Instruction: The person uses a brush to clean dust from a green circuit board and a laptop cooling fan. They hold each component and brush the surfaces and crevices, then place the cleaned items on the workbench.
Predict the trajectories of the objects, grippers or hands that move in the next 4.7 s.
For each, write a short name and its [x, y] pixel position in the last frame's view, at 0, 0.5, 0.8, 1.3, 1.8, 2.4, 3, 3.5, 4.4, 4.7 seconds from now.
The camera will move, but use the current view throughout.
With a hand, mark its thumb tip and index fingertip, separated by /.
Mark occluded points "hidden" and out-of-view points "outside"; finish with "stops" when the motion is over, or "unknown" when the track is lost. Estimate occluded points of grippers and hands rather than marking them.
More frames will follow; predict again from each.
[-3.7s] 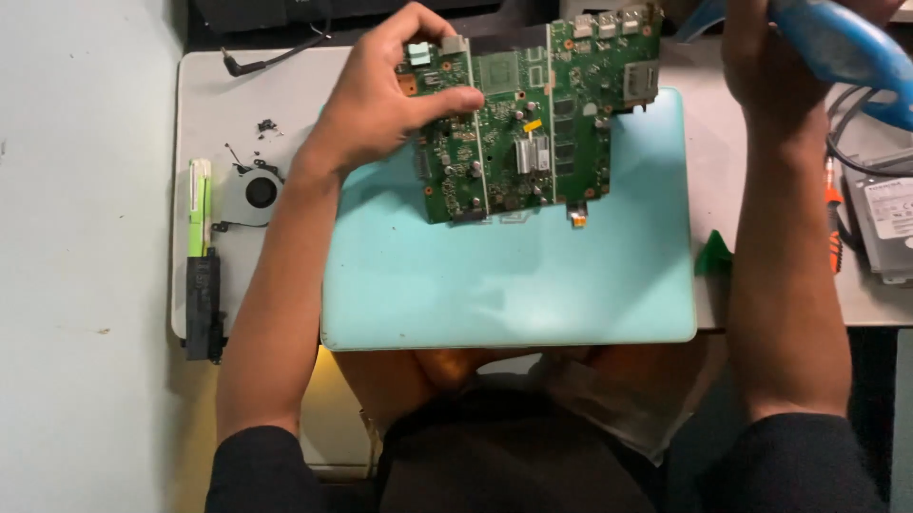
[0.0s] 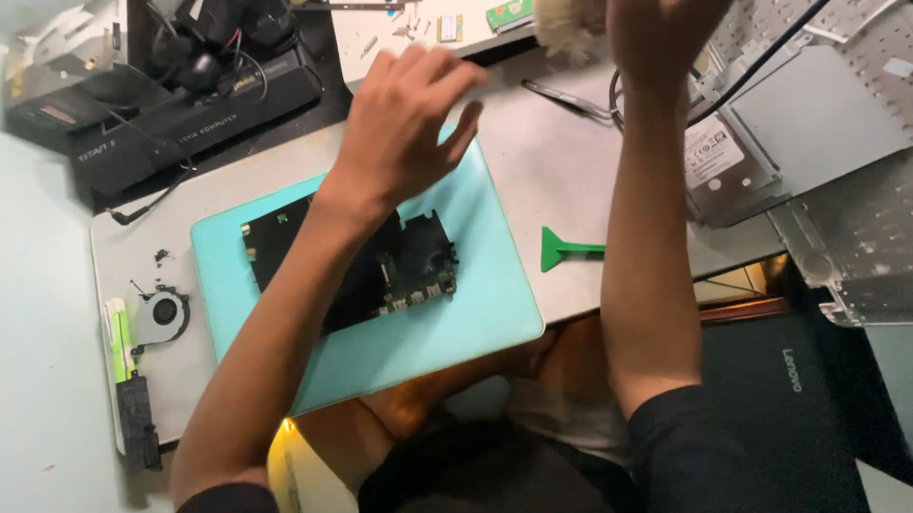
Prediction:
blue-handled paintbrush: hidden hidden hidden [393, 135] [423, 102] [421, 111] [374, 186] [418, 114] [379, 145] [384, 148]
small T-shaped green circuit board: [509, 16] [540, 3] [422, 60] [293, 83] [281, 119] [283, 140] [264, 104] [281, 118] [256, 107] [229, 168]
left hand: [472, 106]/[468, 91] [537, 29]/outside [392, 49]/[423, 44] [286, 114]/[335, 115] [278, 121]/[317, 114] [275, 122]/[307, 102] [267, 123]/[304, 115] [291, 132]/[305, 126] [261, 144]/[279, 101] [250, 162]/[280, 127]

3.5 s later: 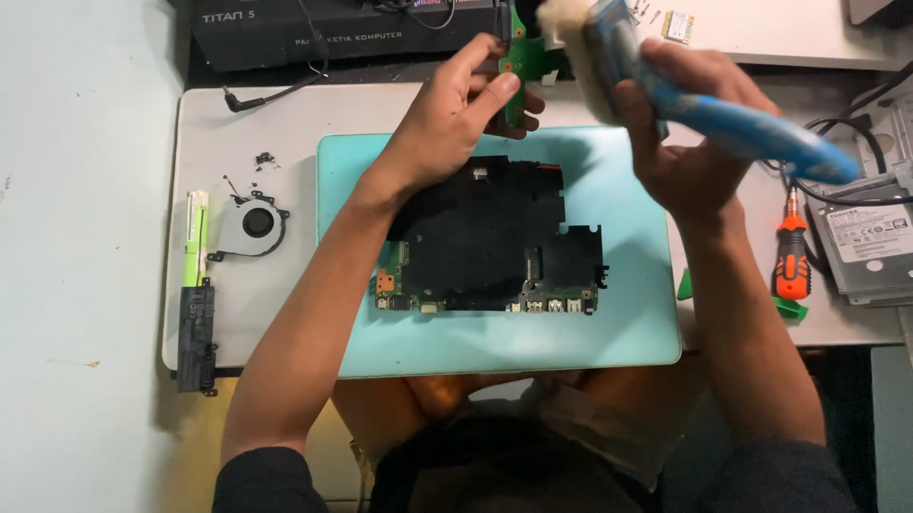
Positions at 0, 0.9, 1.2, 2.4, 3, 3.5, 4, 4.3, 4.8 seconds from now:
blue-handled paintbrush: [685, 108] [630, 126] [634, 131] [645, 150] [660, 123] [655, 120] [643, 152] [659, 130] [655, 147]
small T-shaped green circuit board: [524, 60] [486, 36] [456, 95] [440, 80] [462, 104] [460, 101] [466, 85] [479, 94] [491, 83]
left hand: [517, 78]/[522, 75] [472, 79]/[481, 37] [478, 97]/[499, 67] [459, 47]/[529, 26] [456, 109]/[508, 61] [481, 69]/[565, 27] [451, 21]/[481, 79] [476, 26]/[488, 64] [487, 30]/[509, 53]
right hand: [626, 94]/[649, 57] [583, 137]/[599, 81] [577, 144]/[598, 94] [591, 144]/[608, 109] [623, 120]/[637, 76] [626, 113]/[627, 82] [614, 161]/[611, 114] [628, 122]/[646, 87] [618, 126]/[646, 77]

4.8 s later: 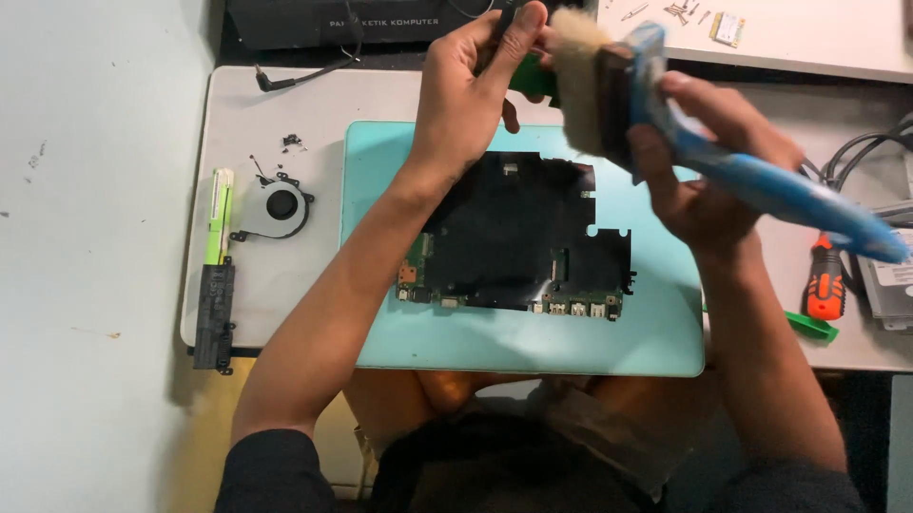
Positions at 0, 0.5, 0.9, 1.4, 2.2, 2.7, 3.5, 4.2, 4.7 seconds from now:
blue-handled paintbrush: [699, 151] [688, 136] [632, 157] [644, 155] [649, 142] [687, 114] [714, 144] [677, 140] [680, 133]
small T-shaped green circuit board: [534, 76] [537, 61] [543, 41] [553, 37] [523, 89] [520, 93] [539, 75] [550, 70] [537, 104]
left hand: [536, 19]/[553, 45] [534, 23]/[561, 15] [515, 10]/[576, 17] [534, 20]/outside [538, 34]/[510, 78] [531, 29]/[531, 82] [536, 32]/[532, 68] [538, 35]/[550, 50] [549, 54]/[546, 83]
right hand: [661, 127]/[695, 78] [634, 105]/[657, 69] [589, 138]/[604, 106] [602, 137]/[615, 105] [608, 131]/[625, 100] [638, 115]/[658, 83] [664, 142]/[703, 105] [646, 152]/[655, 119] [635, 129]/[656, 103]

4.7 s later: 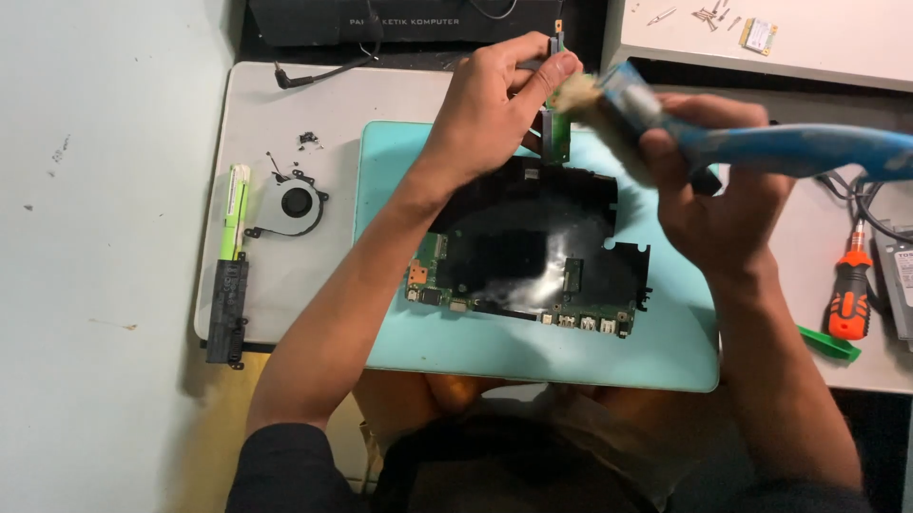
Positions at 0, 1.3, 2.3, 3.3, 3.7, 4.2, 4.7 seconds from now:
blue-handled paintbrush: [706, 144] [789, 90] [676, 206] [673, 209] [676, 218] [669, 207] [690, 192]
small T-shaped green circuit board: [558, 108] [603, 100] [548, 66] [535, 111] [524, 82] [536, 85] [535, 96]
left hand: [573, 58]/[567, 87] [602, 70]/[593, 74] [532, 4]/[636, 101] [546, 81]/[576, 58] [504, 22]/[602, 7] [524, 35]/[616, 31] [526, 43]/[615, 38]
right hand: [658, 138]/[681, 111] [808, 62]/[788, 60] [634, 185]/[659, 151] [611, 194]/[628, 160] [608, 211]/[618, 178] [615, 189]/[622, 167] [614, 188]/[619, 156]

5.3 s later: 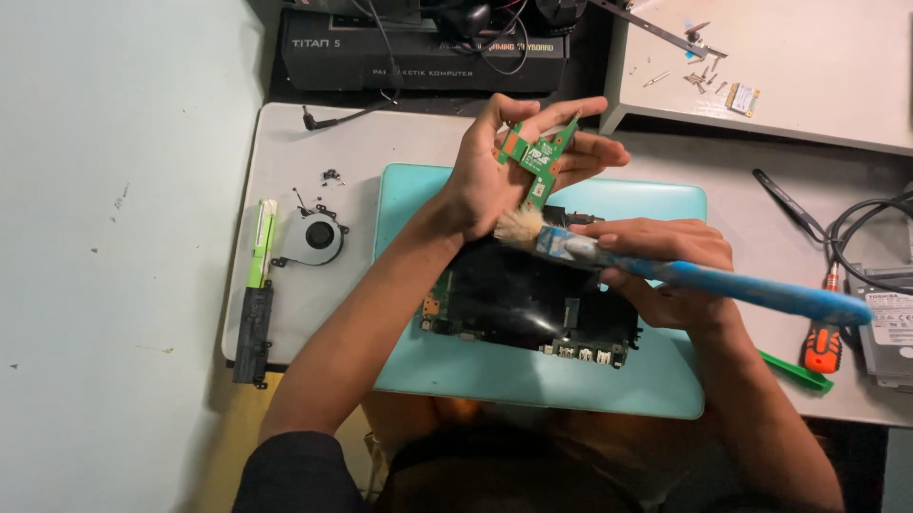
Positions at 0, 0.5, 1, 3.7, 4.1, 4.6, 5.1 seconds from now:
blue-handled paintbrush: [663, 271] [849, 209] outside hidden [709, 155] [655, 39] [621, 65]
small T-shaped green circuit board: [538, 158] [553, 129] [731, 149] hidden [833, 78] stops
silver and black laptop cooling fan: [312, 239] [312, 239] [312, 239] [334, 236] [403, 157] [508, 80] [501, 84]
left hand: [531, 107]/[611, 104] [575, 138]/[586, 107] [725, 128]/[724, 49] [370, 224]/[305, 215] [454, 154]/[396, 133] [504, 21]/[533, 35] [458, 21]/[526, 44]
right hand: [598, 271]/[603, 245] [821, 203]/[855, 178] outside unknown

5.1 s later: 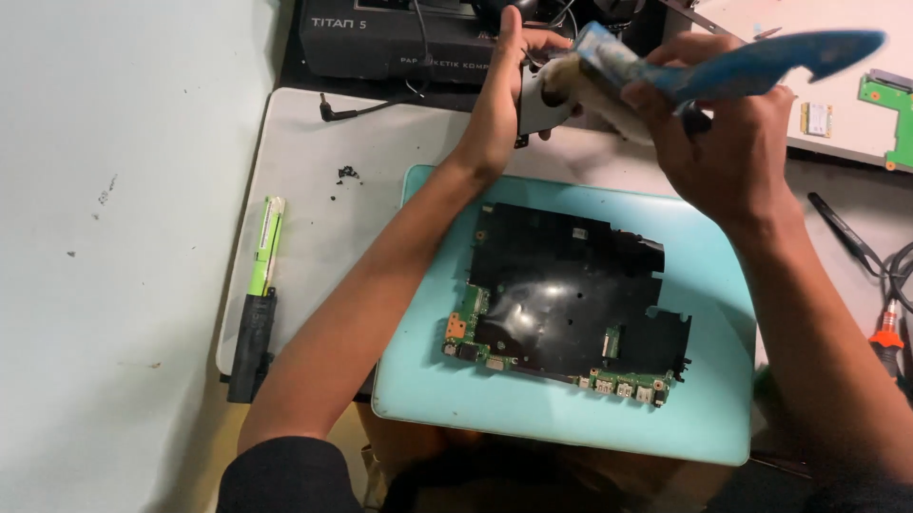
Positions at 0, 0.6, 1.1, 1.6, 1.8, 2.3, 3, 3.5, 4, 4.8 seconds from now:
blue-handled paintbrush: [678, 81] [634, 112] [639, 124] [633, 116] [645, 126] [650, 117] [639, 135] [661, 127] [655, 141] [664, 123]
left hand: [501, 21]/[569, 50] [529, 57]/[560, 47] [526, 30]/[589, 78] [538, 48]/[577, 69] [539, 49]/[580, 68] [534, 45]/[554, 49] [534, 38]/[566, 50] [542, 43]/[585, 71] [534, 40]/[584, 63] [541, 43]/[575, 59]
right hand: [629, 97]/[649, 72] [598, 120]/[623, 91] [596, 137]/[614, 93] [607, 123]/[604, 86] [605, 127]/[606, 84] [609, 116]/[609, 75] [600, 126]/[592, 92] [612, 122]/[606, 92] [604, 133]/[592, 102] [607, 122]/[610, 86]

